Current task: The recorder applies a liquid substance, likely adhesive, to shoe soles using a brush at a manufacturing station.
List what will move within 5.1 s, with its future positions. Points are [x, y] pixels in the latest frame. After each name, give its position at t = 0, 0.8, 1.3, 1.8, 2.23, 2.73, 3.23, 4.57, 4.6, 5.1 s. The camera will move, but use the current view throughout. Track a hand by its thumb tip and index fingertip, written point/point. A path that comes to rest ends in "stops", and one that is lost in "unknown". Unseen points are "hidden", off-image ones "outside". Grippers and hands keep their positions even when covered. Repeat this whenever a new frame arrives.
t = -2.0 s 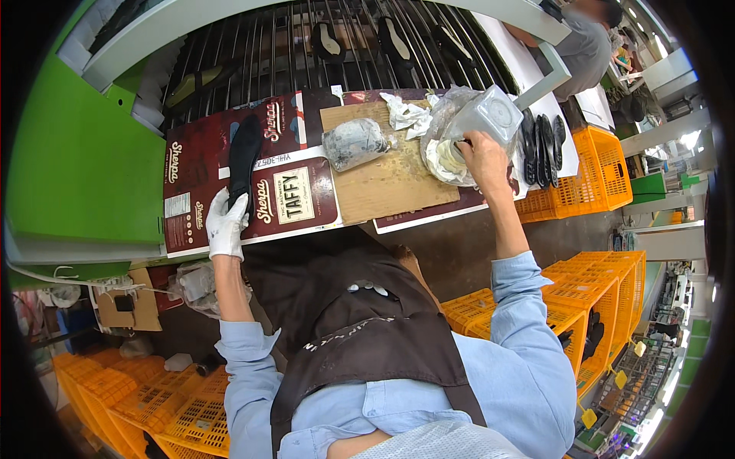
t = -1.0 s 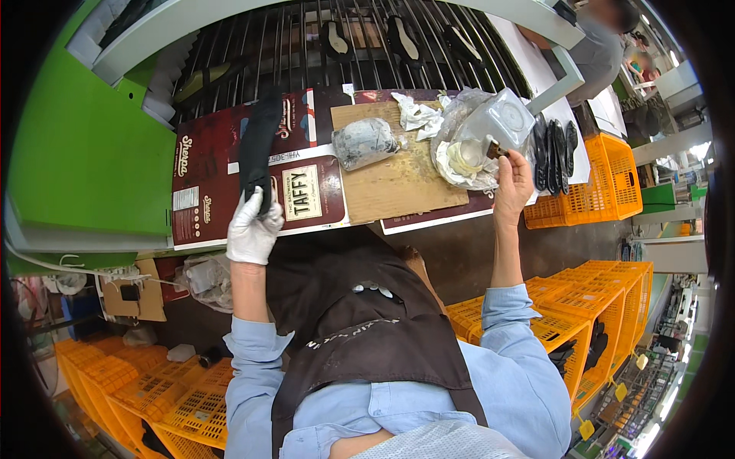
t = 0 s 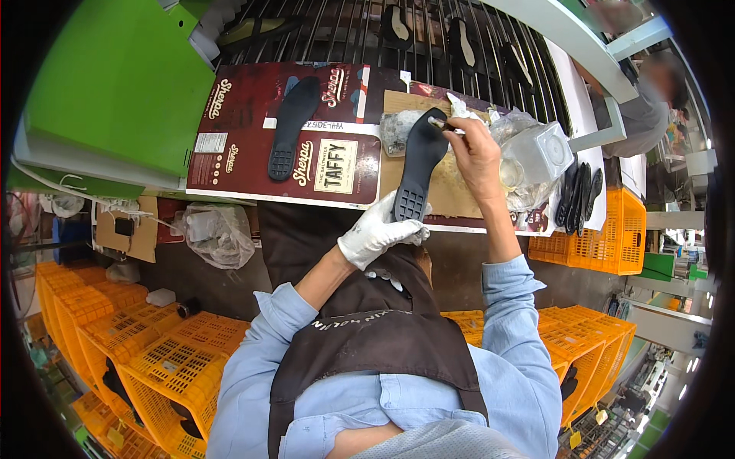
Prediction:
black shoe sole: [419, 164] [419, 163] [411, 162] [406, 160] [401, 158] [398, 162] [400, 159] [388, 172] [390, 166] [394, 163]
small glue brush: [441, 124] [468, 125] [434, 135] [451, 109] [442, 109] [410, 127] [411, 111] [376, 159] [382, 133] [404, 123]
left hand: [417, 223]/[421, 201] [411, 220]/[414, 196] [403, 220]/[408, 197] [390, 216]/[394, 188] [382, 214]/[387, 184] [382, 212]/[387, 182] [381, 209]/[386, 181] stops
right hand: [449, 135]/[454, 123] [466, 129]/[468, 124] [451, 126]/[451, 119] [459, 107]/[460, 102] [450, 100]/[451, 94] [419, 115]/[415, 110] [420, 100]/[418, 93] [391, 141]/[387, 133] [398, 124]/[394, 116] [412, 110]/[410, 106]

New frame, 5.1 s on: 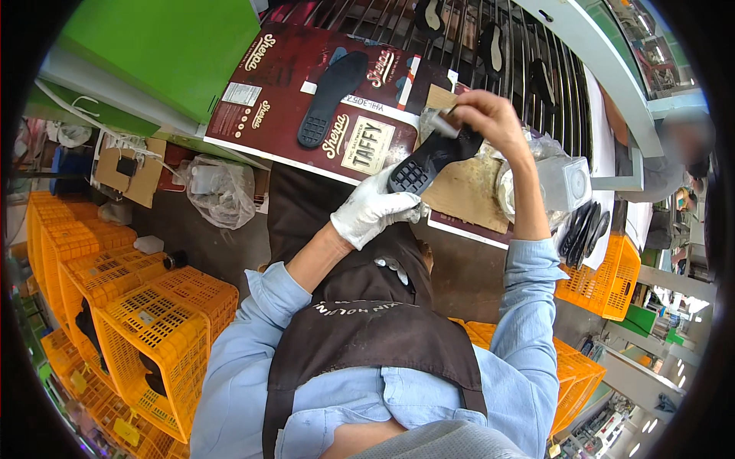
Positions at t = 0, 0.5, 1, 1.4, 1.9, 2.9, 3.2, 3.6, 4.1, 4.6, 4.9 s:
black shoe sole: [433, 157] [435, 151] [438, 154] [444, 155] [453, 158] [454, 167] [454, 163] [457, 161] [460, 157] [448, 157] [440, 159]
small glue brush: [447, 122] [454, 160] [441, 196] [434, 213] [446, 190] [455, 160] [458, 153] [462, 156] [510, 134] [488, 127] [484, 122]
left hand: [414, 199]/[419, 169] [413, 195]/[419, 167] [386, 160]/[420, 157] [387, 154]/[435, 166] [395, 154]/[450, 170] [397, 159]/[452, 178] [399, 162]/[449, 183] [419, 182]/[440, 183] [413, 185]/[431, 175] [395, 176]/[417, 170] [381, 171]/[406, 164]
right hand: [458, 111]/[457, 107] [466, 169]/[470, 157] [457, 190]/[460, 177] [445, 218]/[447, 206] [449, 214]/[457, 202] [469, 153]/[472, 144] [471, 141]/[471, 132] [480, 148]/[481, 140] [505, 140]/[510, 135] [500, 123]/[503, 115] [494, 112]/[496, 105]

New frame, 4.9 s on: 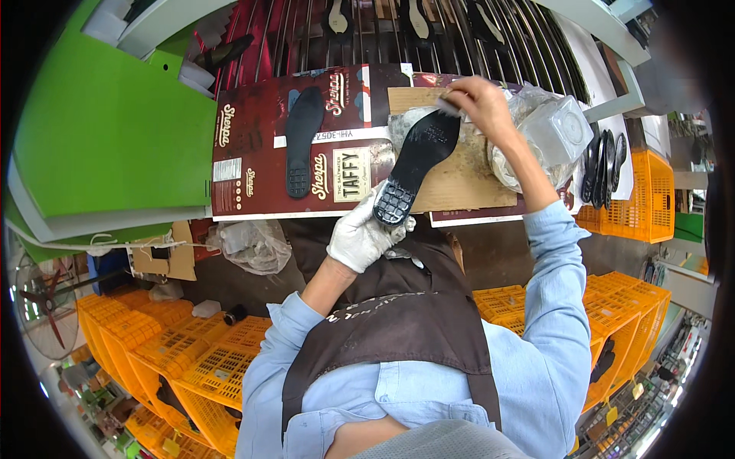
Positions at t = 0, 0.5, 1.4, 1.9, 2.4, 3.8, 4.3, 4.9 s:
black shoe sole: [416, 164] [406, 164] [408, 160] [418, 122] outside hidden hidden hidden
black shoe sole: [301, 140] [301, 140] [301, 140] [301, 140] [301, 140] [300, 134] [298, 134] [289, 131]
small glue brush: [450, 104] [419, 129] [428, 123] [516, 165] [515, 182] [541, 154] [530, 152] [548, 160]
left hand: [366, 196]/[388, 180] [361, 187]/[383, 173] [359, 189]/[388, 168] [377, 222]/[398, 144] [544, 6]/[536, 12] [313, 177]/[289, 163] [306, 173]/[282, 160] [270, 153]/[282, 150]
right hand: [455, 90]/[455, 81] [429, 107]/[424, 99] [441, 120]/[440, 110] [526, 168]/[526, 159] [529, 181]/[530, 172] [543, 157]/[550, 147] [532, 158]/[538, 148] [550, 172]/[558, 162]

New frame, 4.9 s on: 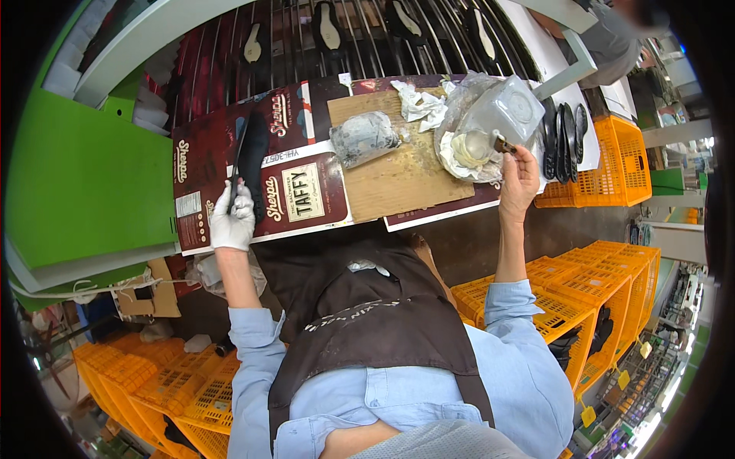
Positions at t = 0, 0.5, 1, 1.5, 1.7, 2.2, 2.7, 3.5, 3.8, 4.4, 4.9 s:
black shoe sole: [240, 158] [309, 162] [332, 187] [326, 186] [328, 185] [322, 185] [300, 195] [265, 233] [251, 247] [236, 269] [227, 273]
small glue brush: [502, 146] [495, 142] [388, 124] [408, 130] [388, 145] [409, 99] [396, 84] [350, 155] [345, 165] [329, 163] [362, 178]
left hand: [225, 183]/[237, 178] [356, 207]/[354, 191] [385, 230]/[387, 207] [381, 227]/[386, 207] [380, 227]/[385, 207] [374, 230]/[376, 203] [363, 230]/[365, 201] [355, 226]/[359, 198] stops
right hand: [505, 157]/[513, 146] [501, 149]/[503, 140] [400, 132]/[399, 118] [412, 129]/[414, 117] [403, 133]/[404, 123] [411, 98]/[411, 90] [393, 82]/[391, 74] [352, 137]/[346, 130] [349, 148]/[343, 141] [338, 161]/[331, 152] [382, 182]/[375, 171]

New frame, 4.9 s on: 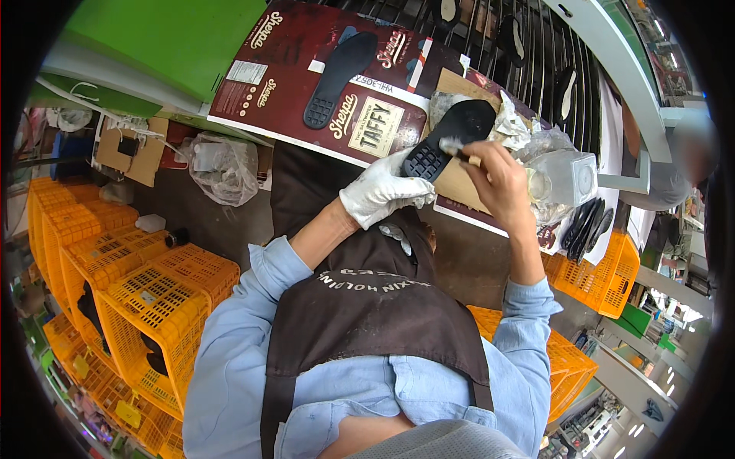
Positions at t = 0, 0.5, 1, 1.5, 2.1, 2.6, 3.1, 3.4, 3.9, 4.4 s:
black shoe sole: [447, 139] [450, 141] [455, 143] [459, 144] [462, 141] [461, 146] [455, 150] [456, 152] [446, 148] [435, 144]
small glue brush: [456, 149] [441, 188] [430, 218] [441, 171] [445, 172] [487, 133] hidden hidden hidden hidden
left hand: [428, 186]/[435, 161] [393, 139]/[440, 151] [398, 137]/[452, 161] [395, 135]/[454, 156] [403, 143]/[451, 161] [425, 166]/[447, 160] [436, 168]/[447, 150] [434, 155]/[444, 154] [428, 143]/[445, 138] [395, 149]/[414, 144]
right hand: [469, 163]/[472, 151] [454, 202]/[456, 188] [441, 220]/[445, 207] [443, 191]/[447, 180] [464, 172]/[467, 162] [498, 132]/[501, 125] [529, 115]/[529, 106] [516, 104]/[520, 99] [503, 91]/[505, 85] [491, 92]/[488, 85]

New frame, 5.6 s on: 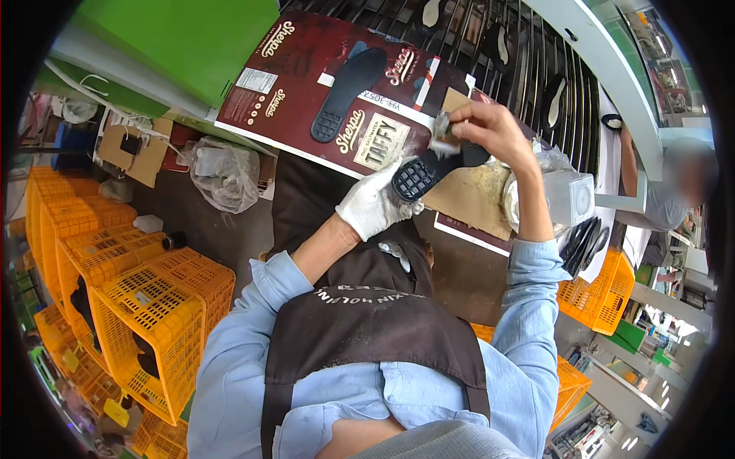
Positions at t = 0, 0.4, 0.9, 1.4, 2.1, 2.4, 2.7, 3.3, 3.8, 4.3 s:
black shoe sole: [440, 164] [444, 159] [443, 161] [447, 161] [450, 161] [455, 160] [458, 169] [644, 108] [651, 69] [651, 69]
small glue brush: [447, 141] [475, 107] [486, 146] [508, 127] [468, 155] [472, 186] [509, 193] [516, 229] [504, 229] [494, 219]
left hand: [390, 161]/[415, 160] [391, 162]/[415, 159] [393, 162]/[418, 159] [396, 161]/[422, 159] [401, 177]/[426, 161] [404, 173]/[426, 158] [400, 202]/[424, 180] [619, 127]/[610, 103] [617, 46]/[612, 19] outside
right hand: [465, 115]/[462, 109] [479, 105]/[478, 99] [506, 137]/[507, 130] [515, 126]/[515, 122] [477, 173]/[482, 160] [486, 196]/[493, 182] [521, 203]/[525, 193] [525, 237]/[529, 232] [510, 235]/[514, 229] [502, 225]/[506, 220]

